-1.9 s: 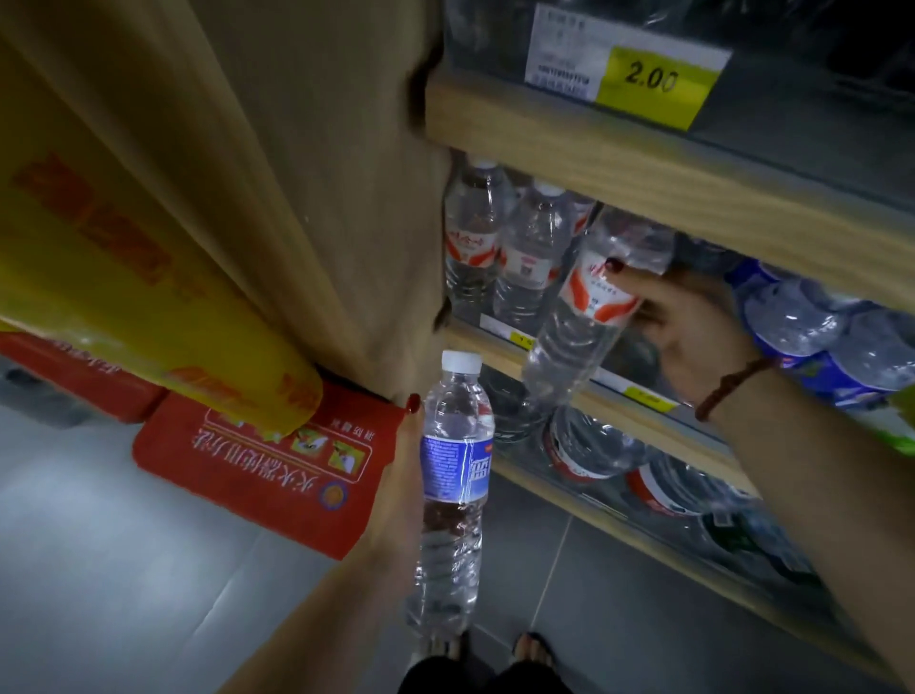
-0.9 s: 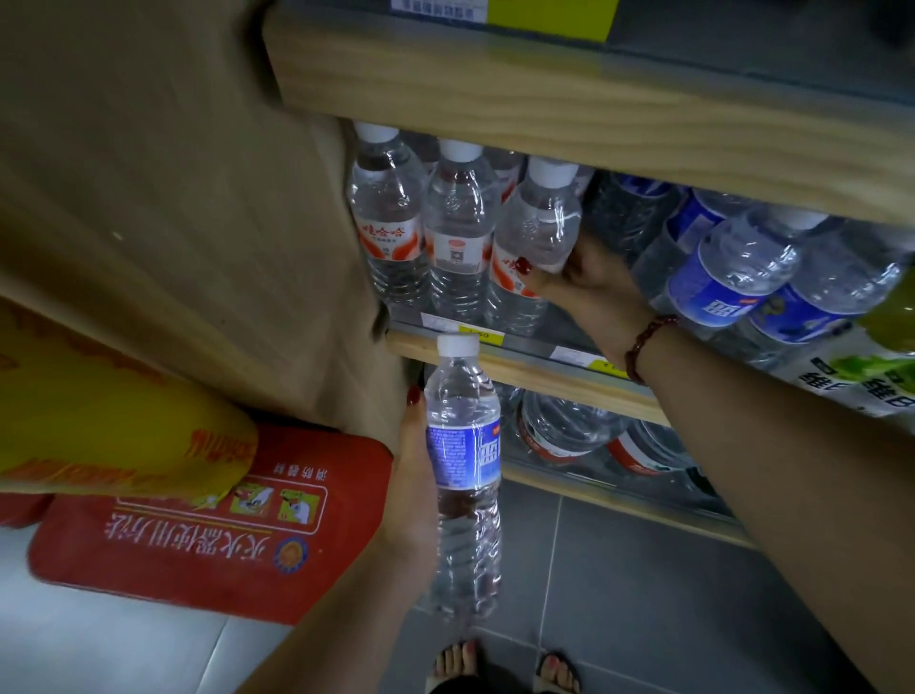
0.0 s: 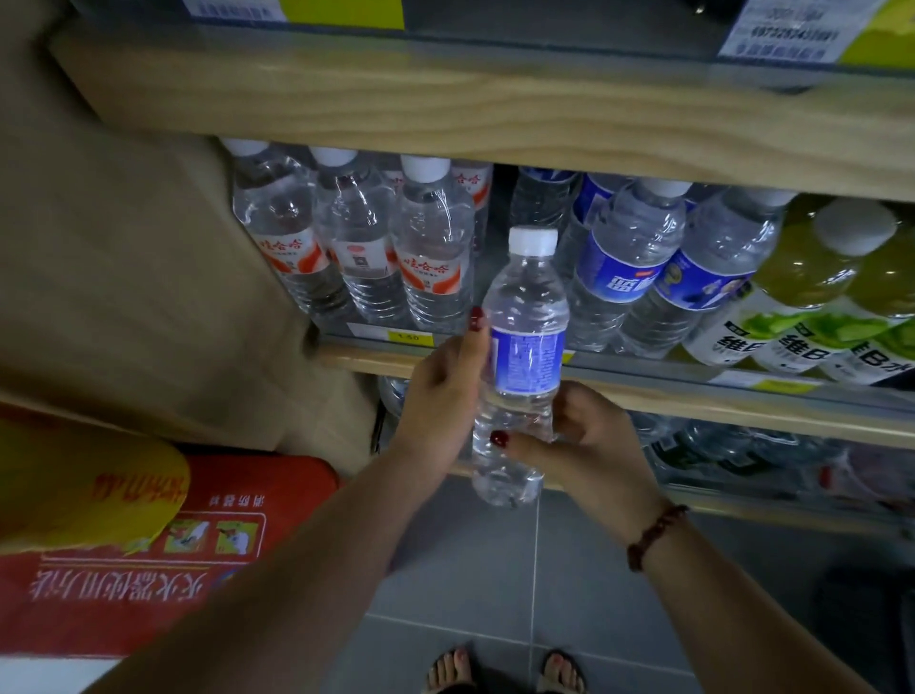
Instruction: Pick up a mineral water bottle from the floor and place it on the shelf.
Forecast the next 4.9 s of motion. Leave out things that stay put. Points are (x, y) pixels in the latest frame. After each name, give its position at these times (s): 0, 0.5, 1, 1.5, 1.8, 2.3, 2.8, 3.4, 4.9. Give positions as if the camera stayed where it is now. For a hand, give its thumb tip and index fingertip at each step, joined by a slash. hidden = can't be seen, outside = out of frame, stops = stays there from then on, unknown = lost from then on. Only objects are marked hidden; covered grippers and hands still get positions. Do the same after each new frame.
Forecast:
water bottle with blue label: (520, 369) (548, 249) (531, 255) (524, 255) (541, 255) (532, 255) (533, 262) (533, 262) hidden
left hand: (487, 311)/(510, 361) (433, 354)/(425, 337) (442, 341)/(426, 336) (447, 337)/(425, 335) (447, 336)/(425, 335) (448, 337)/(424, 337) (460, 368)/(448, 332) outside unknown
right hand: (494, 445)/(513, 403) (505, 295)/(540, 265) (493, 299)/(530, 285) (477, 309)/(541, 286) (500, 310)/(546, 297) (494, 313)/(553, 278) (575, 413)/(608, 348) unknown

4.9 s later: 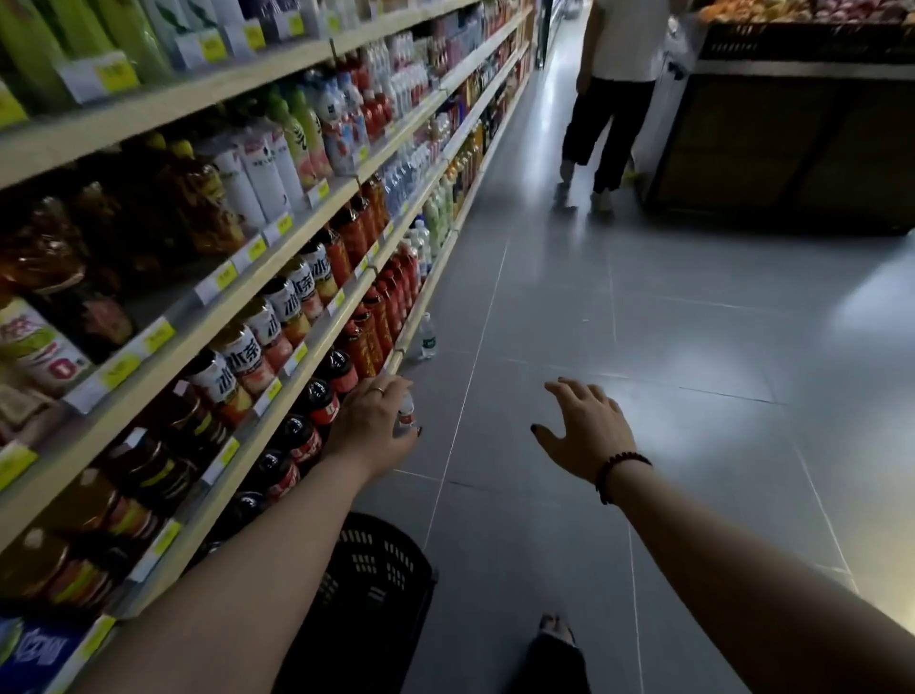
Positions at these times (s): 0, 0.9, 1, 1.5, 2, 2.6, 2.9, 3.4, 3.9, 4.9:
water bottle with dark green label: (425, 338) (425, 338) (425, 338) (425, 338) (425, 338) (425, 339) (434, 337) (442, 357) (455, 415) (432, 350)
red-capped water bottle with red label: (405, 412) (405, 412) (405, 412) (405, 412) (405, 412) (405, 412) (405, 412) (405, 412) (405, 412) (399, 384)
left hand: (414, 427)/(408, 386) (435, 264)/(424, 247) (431, 256)/(422, 241) (420, 253)/(399, 251) (437, 300)/(419, 303) (439, 346)/(425, 352) (440, 355)/(431, 363) (415, 344)/(426, 344) (429, 412)/(440, 398) unknown
right hand: (532, 424)/(547, 378) (494, 244)/(494, 228) (483, 234)/(485, 221) (443, 226)/(431, 220) (435, 288)/(424, 286) (423, 331)/(417, 331) (424, 327)/(425, 325) (412, 338)/(420, 341) (417, 378)/(418, 382) (412, 388)/(397, 392)

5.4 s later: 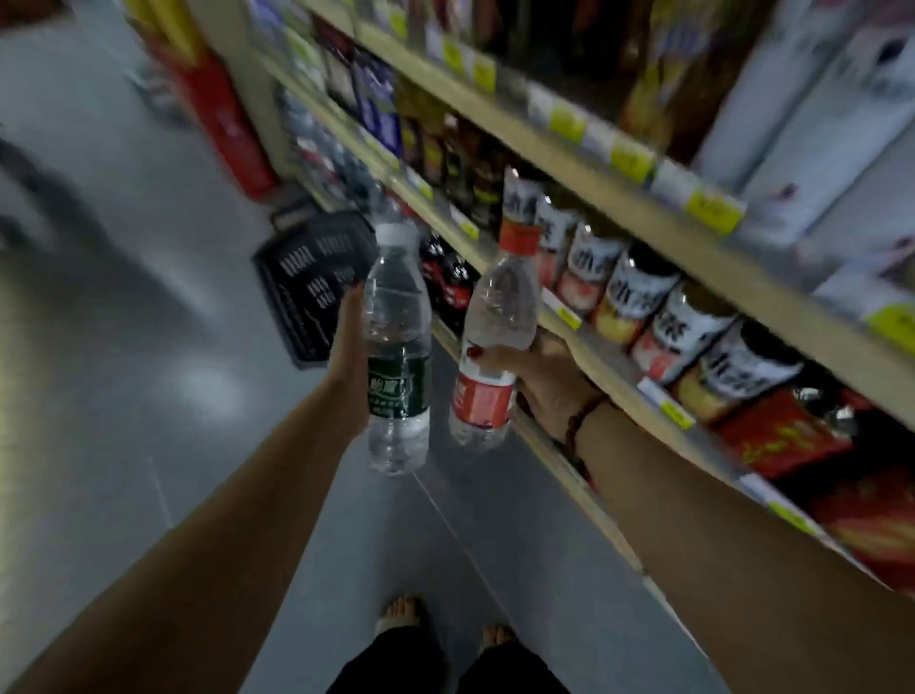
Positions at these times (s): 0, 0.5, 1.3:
water bottle with dark green label: (397, 353) outside outside
red-capped water bottle with red label: (495, 341) (100, 101) outside
left hand: (371, 282)/(417, 318) outside outside
right hand: (467, 367)/(472, 336) (57, 114)/(73, 84) outside

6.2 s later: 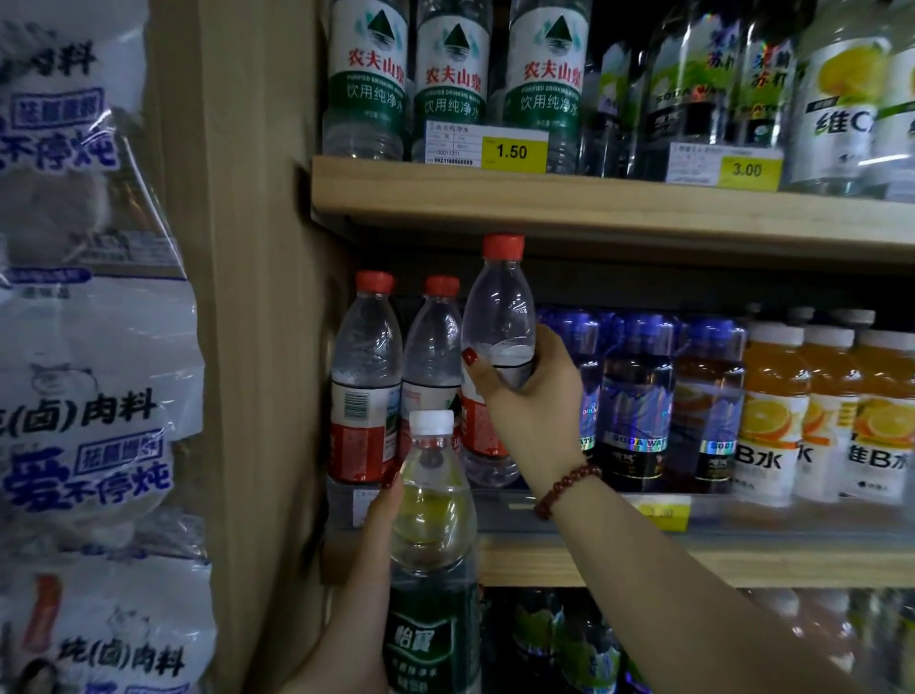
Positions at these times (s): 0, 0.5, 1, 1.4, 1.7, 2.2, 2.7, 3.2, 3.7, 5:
water bottle with dark green label: hidden hidden hidden hidden hidden hidden outside outside (527, 672) (480, 657)

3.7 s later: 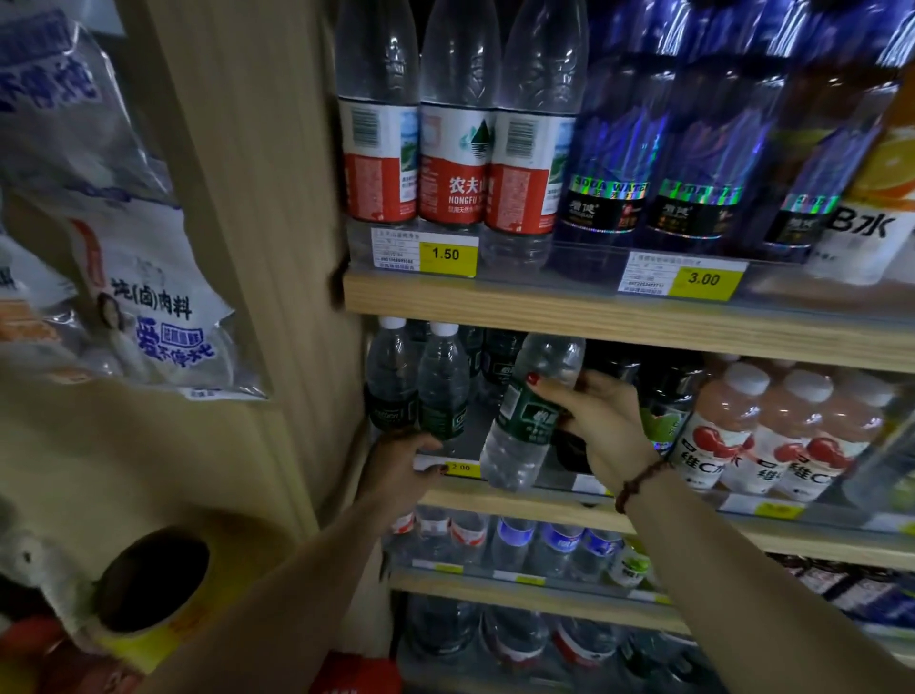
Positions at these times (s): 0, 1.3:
water bottle with dark green label: (532, 405) (496, 398)
right hand: (526, 384)/(538, 373) (482, 410)/(499, 384)

